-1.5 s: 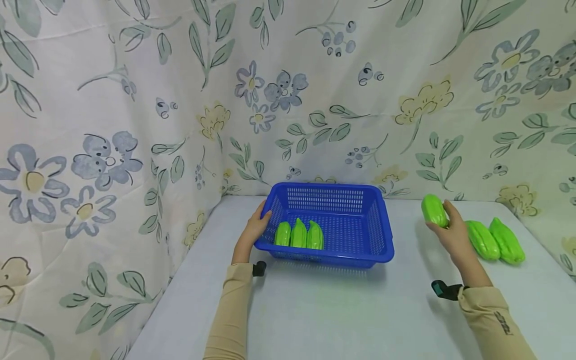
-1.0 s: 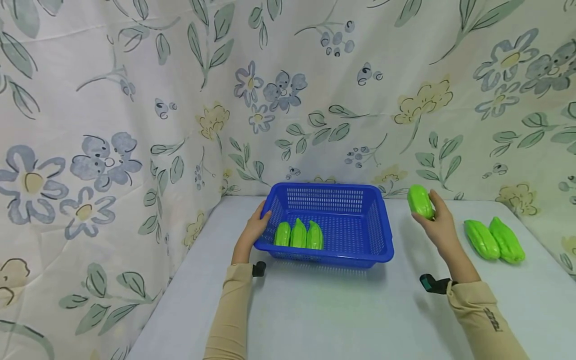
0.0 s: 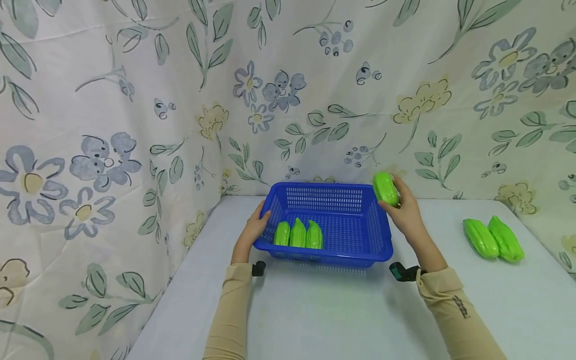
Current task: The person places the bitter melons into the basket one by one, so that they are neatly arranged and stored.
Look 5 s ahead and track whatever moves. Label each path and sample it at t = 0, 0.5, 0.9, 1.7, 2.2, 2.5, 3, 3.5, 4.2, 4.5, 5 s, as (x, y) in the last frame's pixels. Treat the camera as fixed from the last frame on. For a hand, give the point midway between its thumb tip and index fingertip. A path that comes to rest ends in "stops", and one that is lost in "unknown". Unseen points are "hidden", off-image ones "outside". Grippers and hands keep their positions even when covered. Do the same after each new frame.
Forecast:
green bitter melon: (386, 189) (373, 187) (362, 187) (348, 187) (341, 189) (338, 191) (332, 193) (330, 198) (328, 203) (327, 208) (326, 213)
right hand: (390, 188) (378, 187) (367, 187) (352, 187) (344, 188) (341, 189) (335, 192) (332, 195) (328, 200) (327, 204) (324, 209)

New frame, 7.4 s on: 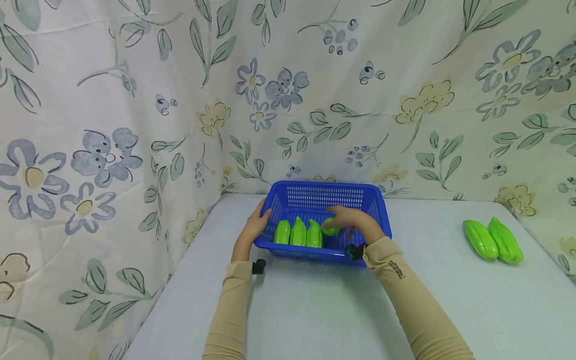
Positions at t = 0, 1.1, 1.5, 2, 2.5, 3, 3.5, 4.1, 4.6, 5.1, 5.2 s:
right hand: (323, 220) (324, 216) (329, 208) (338, 200) (350, 198) (371, 203) (392, 206) (411, 208) (428, 213) unknown

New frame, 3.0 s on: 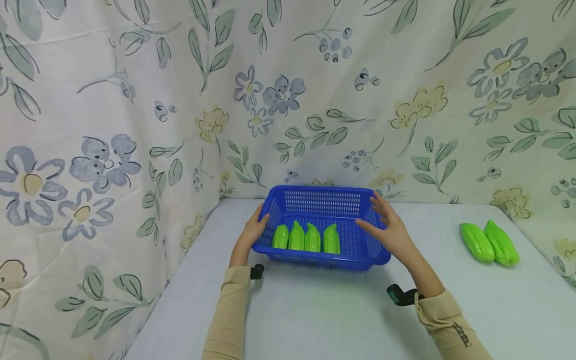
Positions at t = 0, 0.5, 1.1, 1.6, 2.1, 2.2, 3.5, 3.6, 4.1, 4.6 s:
right hand: (368, 206) (389, 209) (407, 211) (424, 216) unknown

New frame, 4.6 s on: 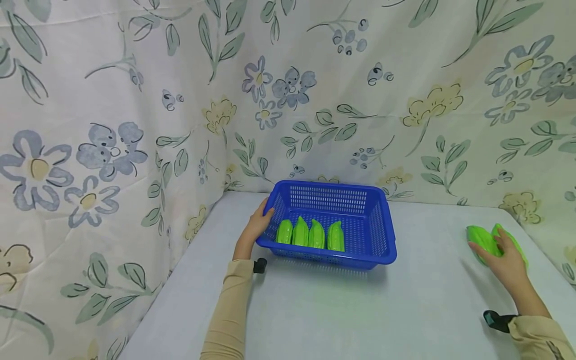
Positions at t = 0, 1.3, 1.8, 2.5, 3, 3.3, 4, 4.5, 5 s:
green bitter melon: (483, 243) (477, 236) (476, 235) (476, 234) (476, 233) (471, 228) (459, 213) (448, 206) (433, 199)
right hand: (492, 235) (485, 239) (485, 237) (485, 236) (484, 234) (478, 228) (466, 215) (454, 206) (439, 200)

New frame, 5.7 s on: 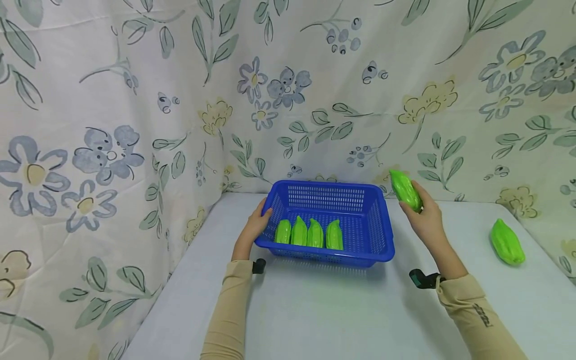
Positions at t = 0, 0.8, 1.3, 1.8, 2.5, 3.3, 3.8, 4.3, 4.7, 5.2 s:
green bitter melon: (405, 190) (381, 188) (370, 189) (361, 190) (352, 194) (348, 202) (347, 207) (347, 213) (348, 218) (350, 223)
right hand: (411, 191) (387, 189) (375, 191) (365, 191) (355, 195) (351, 202) (350, 207) (350, 214) (350, 217) (348, 222)

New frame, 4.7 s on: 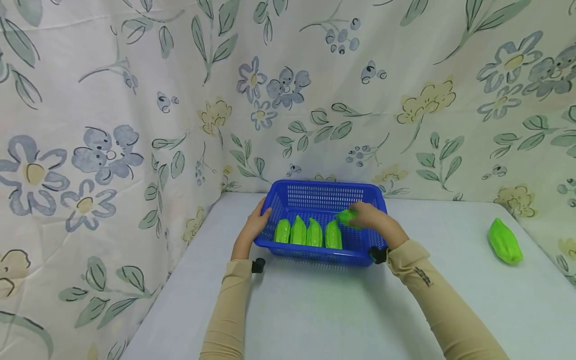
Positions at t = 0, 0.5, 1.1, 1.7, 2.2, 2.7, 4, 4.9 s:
green bitter melon: (347, 217) (349, 222) (349, 231) (347, 237) stops
right hand: (349, 217) (347, 221) (343, 226) (344, 235) (346, 232) (346, 218) (373, 203) (399, 207)

